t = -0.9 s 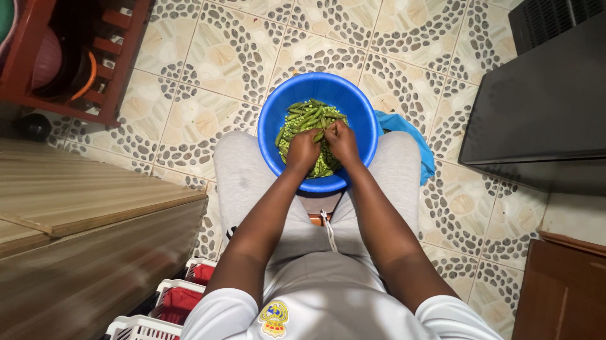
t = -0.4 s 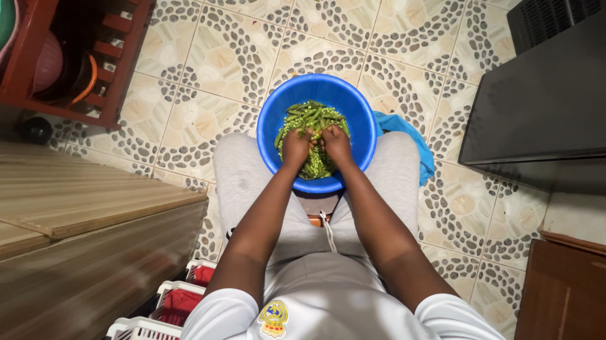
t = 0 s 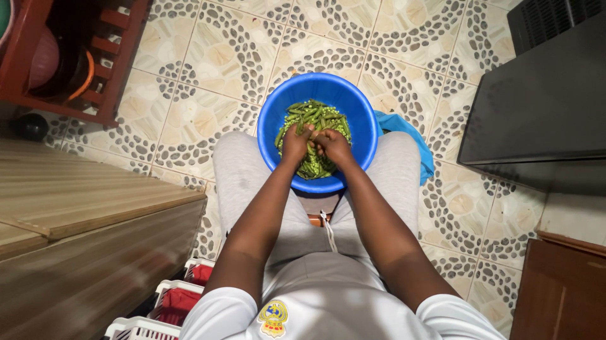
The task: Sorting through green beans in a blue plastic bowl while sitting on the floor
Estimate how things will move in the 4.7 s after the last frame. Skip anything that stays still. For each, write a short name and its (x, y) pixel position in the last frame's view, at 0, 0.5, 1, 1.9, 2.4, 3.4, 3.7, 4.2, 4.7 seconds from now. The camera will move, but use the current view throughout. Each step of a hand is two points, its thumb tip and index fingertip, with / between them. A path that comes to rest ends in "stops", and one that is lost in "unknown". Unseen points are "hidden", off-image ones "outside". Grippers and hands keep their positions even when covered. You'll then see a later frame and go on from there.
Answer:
left hand: (311, 125)/(309, 128) (306, 126)/(307, 117) (306, 116)/(311, 135) (317, 124)/(315, 132) (318, 128)/(317, 128) (312, 133)/(312, 136) (314, 128)/(314, 135) (316, 138)/(317, 136) (314, 127)/(308, 127)
right hand: (315, 135)/(314, 137) (315, 133)/(316, 131) (326, 123)/(332, 126) (316, 128)/(318, 120) (323, 124)/(325, 118) (324, 131)/(321, 135) (315, 131)/(320, 127) (324, 128)/(323, 132) (336, 120)/(332, 119)

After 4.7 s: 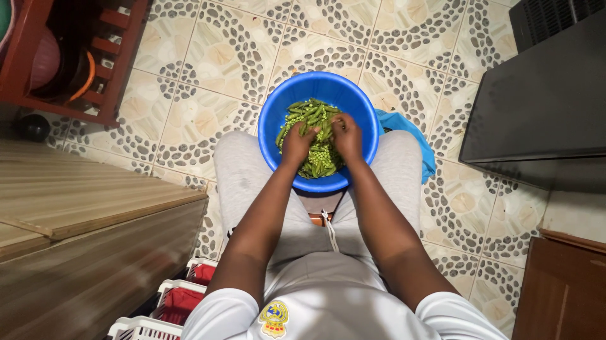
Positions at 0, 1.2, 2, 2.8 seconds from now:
right hand: (337, 120)/(333, 119) (317, 134)/(322, 137) (316, 132)/(315, 140) (312, 133)/(315, 130)

